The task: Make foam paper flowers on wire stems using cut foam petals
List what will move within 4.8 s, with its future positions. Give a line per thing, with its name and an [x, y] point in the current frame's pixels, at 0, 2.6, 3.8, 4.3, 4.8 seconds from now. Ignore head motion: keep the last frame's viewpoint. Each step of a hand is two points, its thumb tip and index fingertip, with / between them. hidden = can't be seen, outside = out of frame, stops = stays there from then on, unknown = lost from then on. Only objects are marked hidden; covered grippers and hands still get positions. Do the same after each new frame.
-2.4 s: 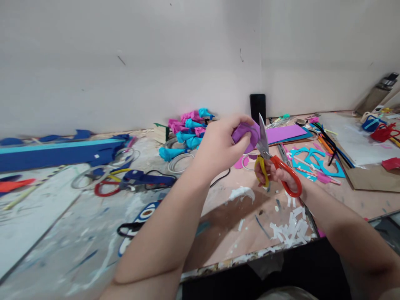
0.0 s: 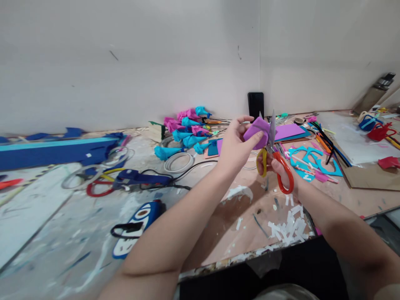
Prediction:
folded purple foam petal stack: [258, 133] [257, 132] [254, 132] [248, 126] [246, 126]
left hand: [265, 133]/[254, 120] [258, 136]/[266, 122] [257, 135]/[262, 120] [253, 129]/[250, 112] [248, 131]/[245, 114]
right hand: [271, 160]/[259, 163] [267, 162]/[259, 163] [267, 160]/[265, 169] [264, 172]/[257, 166] [262, 168]/[258, 168]

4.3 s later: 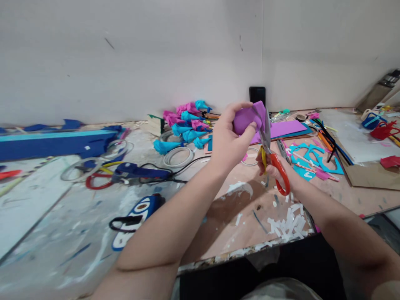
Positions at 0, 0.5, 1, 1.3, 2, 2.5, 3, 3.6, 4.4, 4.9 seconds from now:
scissors with red and yellow handles: [267, 151] [267, 151] [270, 149] [271, 149] [272, 148] [271, 147] [271, 148] [272, 149] [271, 150] [282, 142]
left hand: [254, 124]/[252, 106] [249, 126]/[247, 108] [253, 131]/[257, 114] [254, 132]/[258, 115] [255, 132]/[259, 115] [254, 131]/[256, 113] [254, 131]/[257, 113] [254, 130]/[256, 113] [251, 130]/[255, 115] [251, 131]/[252, 112]
right hand: [265, 168]/[257, 162] [263, 164]/[259, 165] [264, 160]/[265, 163] [263, 159]/[266, 162] [268, 154]/[267, 164] [267, 154]/[267, 163] [266, 153]/[268, 163] [264, 153]/[270, 163] [260, 156]/[269, 163] [271, 142]/[275, 151]

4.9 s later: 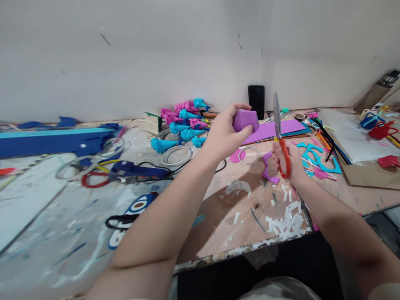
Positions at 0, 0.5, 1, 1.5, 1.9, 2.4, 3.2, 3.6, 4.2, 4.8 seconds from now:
scissors with red and yellow handles: [280, 140] [289, 135] [286, 138] [267, 146] [266, 147] [245, 164] [245, 186] stops
folded purple foam petal stack: [246, 121] [248, 127] [251, 164] [249, 179] [242, 177] [246, 191] [227, 185] [233, 187] stops
curved purple foam offcut: [268, 169] [268, 169] [268, 169] [268, 169] [268, 169] [268, 169] [268, 169] [268, 169] [262, 158] [274, 154]
left hand: [249, 129]/[250, 110] [253, 130]/[248, 125] [251, 166]/[252, 166] [245, 186]/[251, 187] [236, 182]/[244, 182] [249, 196]/[251, 166] [229, 190]/[240, 171] [233, 190]/[244, 173] stops
right hand: [269, 141]/[274, 150] [280, 131]/[279, 145] [273, 138]/[276, 147] [257, 154]/[263, 157] [256, 156]/[262, 156] [251, 171]/[251, 166] [270, 162]/[260, 162] [266, 163]/[265, 165] [269, 149]/[266, 150] [278, 145]/[273, 144]

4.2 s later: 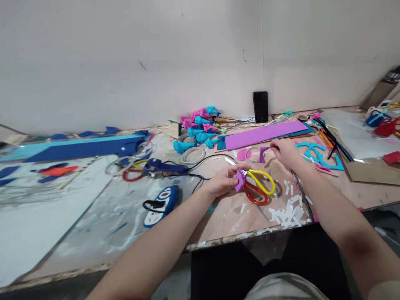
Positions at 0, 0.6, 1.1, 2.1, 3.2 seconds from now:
scissors with red and yellow handles: [251, 178] [251, 178] [251, 178] [249, 181] [292, 136]
folded purple foam petal stack: [240, 181] [240, 181] [242, 180] [242, 178] [242, 167]
curved purple foam offcut: [263, 154] [274, 151] [286, 152] [309, 154] hidden
left hand: [239, 182]/[250, 168] [240, 183]/[249, 169] [240, 183]/[251, 168] [239, 181]/[251, 164] [245, 168]/[243, 164]
right hand: [272, 148]/[269, 148] [279, 144]/[275, 143] unknown

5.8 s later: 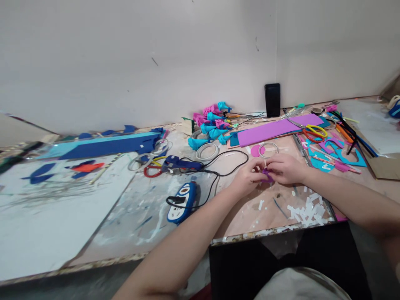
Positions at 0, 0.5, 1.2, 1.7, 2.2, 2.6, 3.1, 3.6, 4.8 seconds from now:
small purple foam piece: hidden hidden [277, 153] [307, 142] [311, 143] hidden hidden hidden hidden
right hand: [269, 172]/[266, 174] [270, 169]/[268, 171] [279, 152]/[278, 154] [308, 141]/[309, 141] [312, 142]/[312, 144] [308, 143]/[307, 142] [313, 139]/[311, 137] [310, 139]/[313, 139] [279, 159]/[273, 157]

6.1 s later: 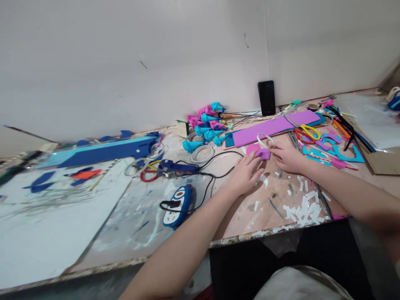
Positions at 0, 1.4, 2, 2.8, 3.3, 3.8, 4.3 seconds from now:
thin white tape ring: [265, 142] [265, 150] [265, 149] hidden hidden hidden hidden
left hand: [262, 170]/[263, 159] [246, 156]/[246, 159] [245, 158]/[247, 157] [272, 117]/[271, 117] [268, 114]/[270, 114] [272, 114]/[271, 112] [280, 113]/[278, 113]

